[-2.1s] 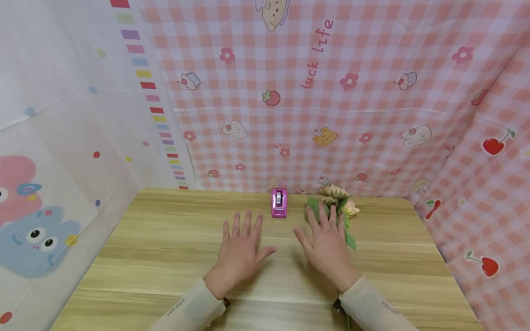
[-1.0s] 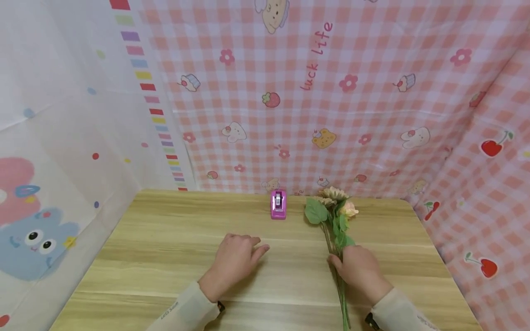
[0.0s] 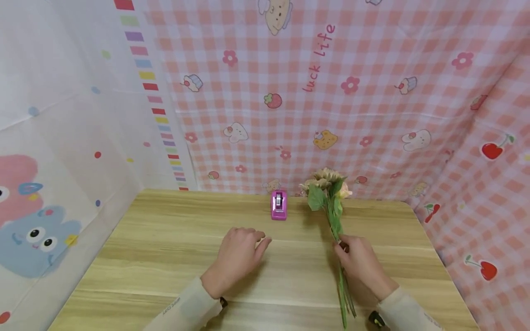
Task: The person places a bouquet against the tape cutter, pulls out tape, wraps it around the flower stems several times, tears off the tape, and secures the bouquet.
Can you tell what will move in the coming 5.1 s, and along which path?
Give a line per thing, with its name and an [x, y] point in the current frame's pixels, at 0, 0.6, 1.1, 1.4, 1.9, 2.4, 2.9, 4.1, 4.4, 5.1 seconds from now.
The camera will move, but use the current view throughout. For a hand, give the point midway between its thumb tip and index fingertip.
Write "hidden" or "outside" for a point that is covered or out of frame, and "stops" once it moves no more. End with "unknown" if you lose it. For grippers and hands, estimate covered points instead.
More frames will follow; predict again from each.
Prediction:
artificial flower bouquet: [333, 210] [245, 214] [231, 223] [231, 222] [229, 217] [227, 211] stops
left hand: [267, 238] [280, 228] [263, 229] [261, 230] [259, 230] [264, 210] [270, 210] stops
right hand: [328, 240] [287, 235] [273, 233] [272, 233] [271, 230] [279, 218] [279, 206] [280, 204] [281, 206] [283, 229]

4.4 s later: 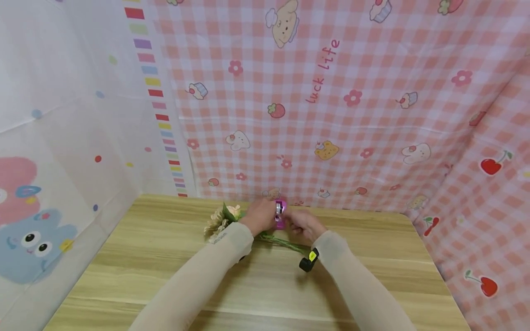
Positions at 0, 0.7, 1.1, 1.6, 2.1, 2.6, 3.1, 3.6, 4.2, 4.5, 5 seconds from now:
artificial flower bouquet: [228, 219] [228, 219] [228, 219] [231, 225] [230, 230] [228, 237] [226, 237] [224, 237] [229, 234] [226, 233] [230, 228]
left hand: [272, 216] [272, 217] [270, 225] [272, 244] [264, 245] [264, 250] [264, 248] [265, 245] [266, 243] [267, 246] [274, 244]
right hand: [281, 215] [283, 238] [281, 239] [280, 245] [278, 248] [277, 247] [278, 247] [276, 248] [278, 250] [276, 245] [278, 242]

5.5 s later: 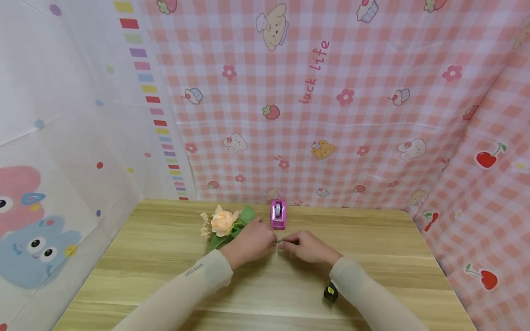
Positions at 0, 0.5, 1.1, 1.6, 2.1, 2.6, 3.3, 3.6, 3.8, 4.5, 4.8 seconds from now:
artificial flower bouquet: [229, 230] [228, 231] [225, 223] [227, 223] [229, 227] [227, 225] [229, 221] [229, 222] [227, 227] [227, 217] [227, 217]
left hand: [271, 241] [269, 240] [271, 240] [274, 240] [272, 236] [273, 237] [273, 231] [270, 229] [271, 231] [275, 231] [274, 228]
right hand: [278, 242] [276, 238] [277, 238] [279, 239] [280, 238] [279, 237] [281, 233] [280, 233] [279, 233] [280, 229] [278, 227]

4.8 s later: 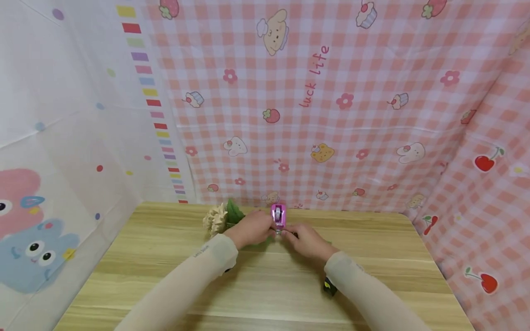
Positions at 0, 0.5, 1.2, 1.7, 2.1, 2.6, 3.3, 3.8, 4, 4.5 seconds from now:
artificial flower bouquet: [227, 220] [226, 227] [229, 222] [230, 225] [231, 225] [228, 226] [223, 231] stops
left hand: [274, 231] [271, 227] [273, 230] [273, 230] [272, 232] [272, 237] [272, 248] stops
right hand: [278, 230] [277, 227] [279, 227] [279, 228] [279, 229] [282, 237] [284, 248] [281, 246] stops

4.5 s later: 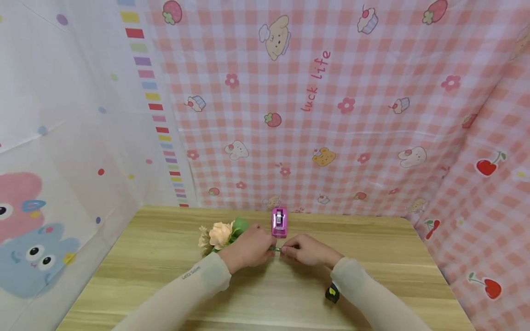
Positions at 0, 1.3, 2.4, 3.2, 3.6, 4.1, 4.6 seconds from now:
artificial flower bouquet: [226, 238] [225, 231] [225, 230] [227, 231] [226, 223] [226, 227] [226, 232]
left hand: [271, 250] [274, 247] [272, 244] [274, 241] [274, 237] [273, 235] [275, 240]
right hand: [280, 250] [281, 246] [279, 242] [279, 240] [279, 238] [281, 234] [286, 242]

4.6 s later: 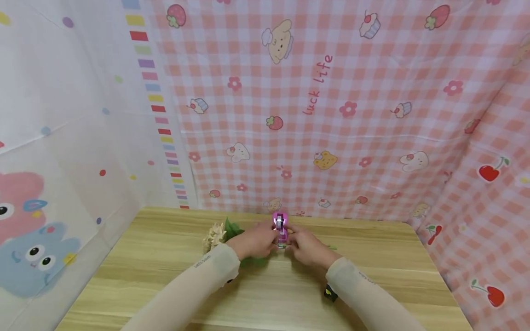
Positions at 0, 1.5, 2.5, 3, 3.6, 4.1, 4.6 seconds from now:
left hand: [275, 243] [272, 252] [271, 254] [273, 252] [272, 249] stops
right hand: [287, 245] [282, 254] [280, 251] [282, 249] [280, 249] [280, 245] [280, 245]

